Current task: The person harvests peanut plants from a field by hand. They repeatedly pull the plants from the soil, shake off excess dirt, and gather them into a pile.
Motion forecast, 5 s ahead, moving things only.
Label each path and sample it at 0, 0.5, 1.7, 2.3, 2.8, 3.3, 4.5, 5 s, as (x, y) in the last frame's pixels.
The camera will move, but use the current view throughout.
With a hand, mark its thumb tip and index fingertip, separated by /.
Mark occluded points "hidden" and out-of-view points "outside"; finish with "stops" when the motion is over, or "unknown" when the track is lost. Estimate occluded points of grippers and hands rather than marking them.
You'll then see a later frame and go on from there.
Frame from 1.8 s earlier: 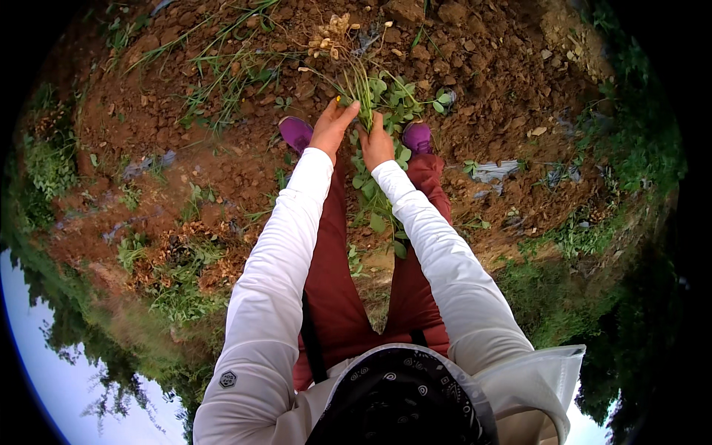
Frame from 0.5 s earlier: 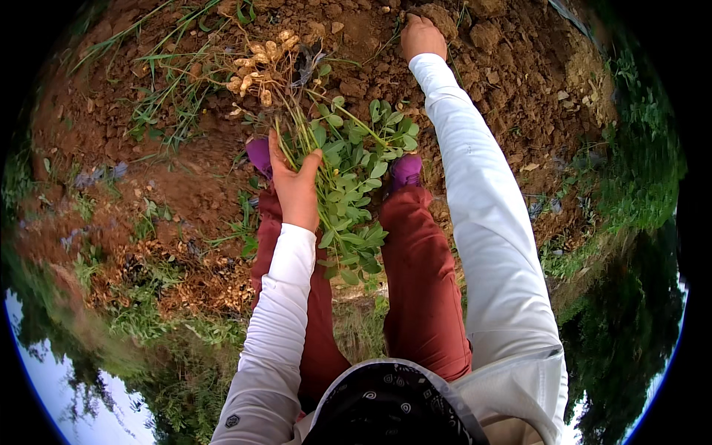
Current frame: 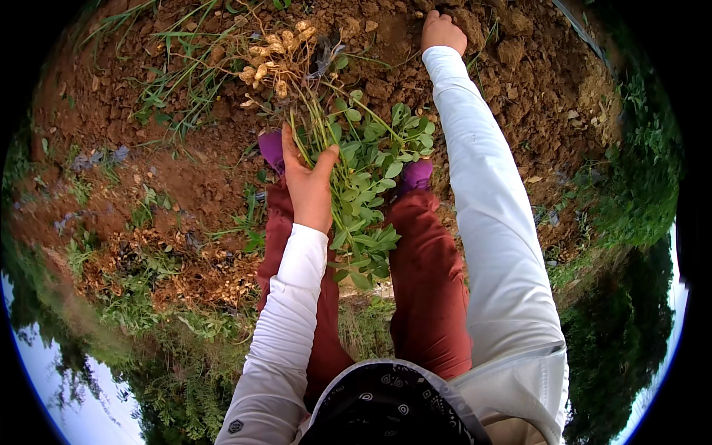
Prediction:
uprooted peanut plant bunch: (332, 150) (326, 145) (354, 134) (332, 169) (329, 135) (191, 295) (253, 391) (199, 384)
handful of loose peanut pods: hidden hidden (455, 149) (427, 106) (407, 80) (414, 342) outside (195, 429)
left hand: (333, 148)/(294, 126) (328, 144)/(288, 124) (312, 113)/(299, 79) (322, 159)/(299, 144) (302, 139)/(280, 108) (199, 305)/(144, 302) (262, 395)/(246, 394) (204, 381)/(192, 381)
right hand: (435, 25)/(437, 17) (416, 19)/(421, 9) (463, 134)/(452, 128) (428, 62)/(431, 44) (405, 74)/(403, 79) (419, 342)/(402, 330) outside (180, 426)/(184, 419)

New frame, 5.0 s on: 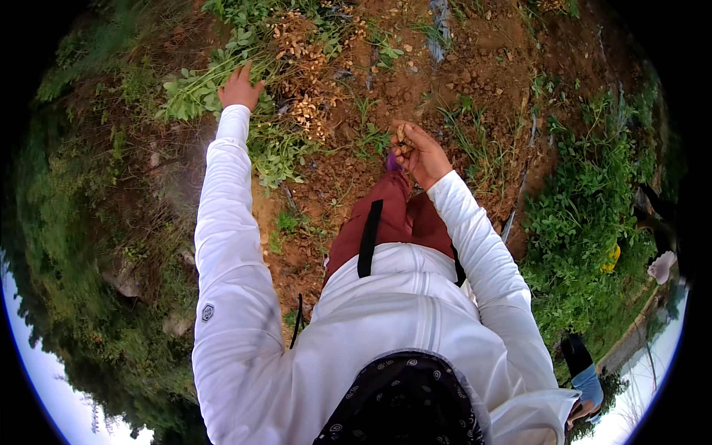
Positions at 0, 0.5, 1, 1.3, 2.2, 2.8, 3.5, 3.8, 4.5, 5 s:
uprooted peanut plant bunch: (245, 72) outside outside outside outside outside outside outside hidden hidden
handful of loose peanut pods: (402, 145) (418, 77) (471, 41) (503, 32) hidden (448, 2) outside outside (559, 46) (578, 165)
left hand: (258, 84)/(249, 61) (376, 96)/(371, 83) (439, 32)/(436, 26) (445, 35)/(444, 32) (427, 19)/(429, 26) outside/(431, 3) outside outside outside (580, 91)/(574, 89)
right hand: (409, 127)/(394, 124) (430, 63)/(410, 64) (477, 28)/(471, 28) (512, 28)/(509, 25) (448, 44)/(452, 46) outside outside outside (567, 53)/(565, 41) (583, 176)/(586, 165)

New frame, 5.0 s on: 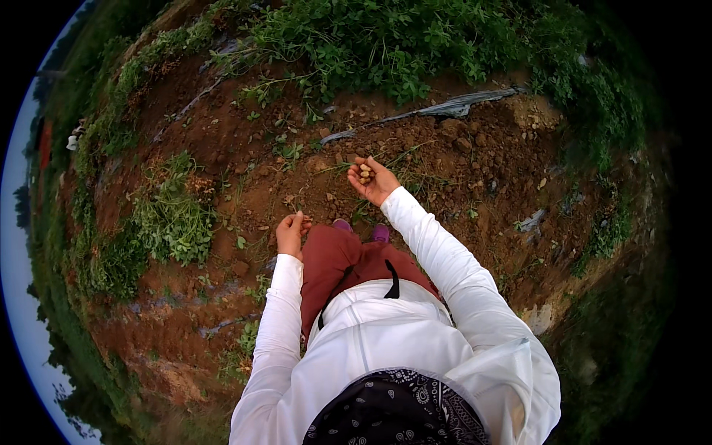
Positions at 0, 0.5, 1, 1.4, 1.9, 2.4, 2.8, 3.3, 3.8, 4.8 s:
handful of loose peanut pods: (365, 174) outside hidden hidden hidden hidden hidden hidden hidden hidden
left hand: (298, 212)/(303, 217) (293, 161)/(298, 167) (331, 125)/(335, 131) (408, 131)/(404, 137) (515, 157)/(503, 146) (542, 136)/(538, 136) (570, 142)/(565, 140) (600, 164)/(596, 162) (617, 196)/(615, 195) (609, 223)/(606, 224)
right hand: (369, 157)/(356, 160) outside (364, 118)/(357, 124) (434, 146)/(424, 144) (549, 214)/(543, 208) (575, 190)/(573, 188) (595, 207)/(592, 202) (609, 233)/(606, 229) (622, 242)/(619, 240) (611, 232)/(616, 227)

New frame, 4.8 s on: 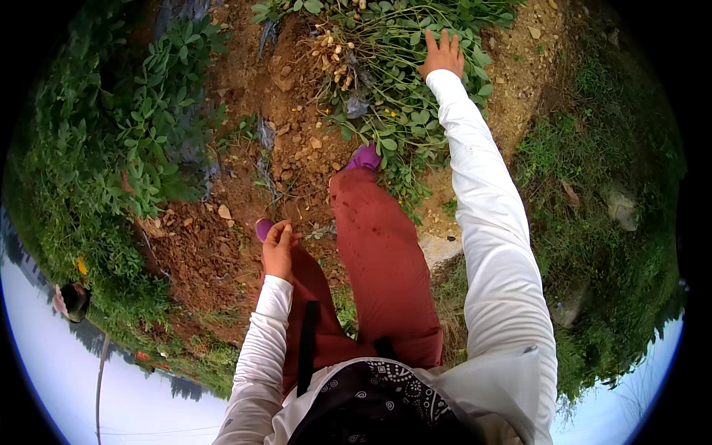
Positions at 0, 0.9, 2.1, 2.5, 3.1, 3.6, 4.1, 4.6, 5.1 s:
peanut plant bunch with plastic mulch scrap: (400, 72) (369, 149) (430, 165) (450, 170) (430, 185) (439, 196) (374, 154) (381, 168) (387, 212)
left hand: (287, 226)/(289, 222) (330, 169)/(343, 160) (460, 197)/(445, 183) (377, 224)/(369, 213) (409, 233)/(413, 209) (434, 232)/(436, 208) (411, 244)/(412, 232) (401, 253)/(402, 242) (386, 262)/(383, 249)
right hand: (426, 62)/(429, 29) (374, 215)/(372, 200) (470, 186)/(451, 168) (480, 203)/(469, 194) (433, 184)/(437, 160) (444, 210)/(437, 178) (375, 173)/(347, 161) (396, 183)/(369, 177) (417, 232)/(392, 224)

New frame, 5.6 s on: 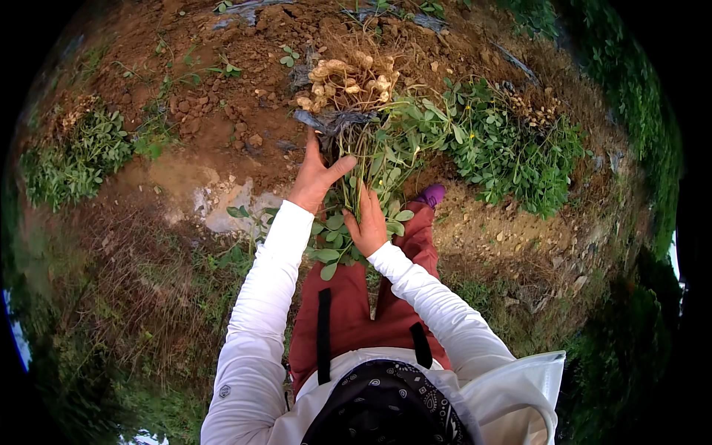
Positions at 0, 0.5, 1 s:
peanut plant bunch with plastic mulch scrap: (356, 156) (296, 136) (291, 134)
left hand: (352, 156)/(314, 127) (299, 155)/(288, 138) (287, 162)/(290, 136)
right hand: (348, 212)/(361, 180) (374, 164)/(375, 144) (357, 137)/(370, 125)

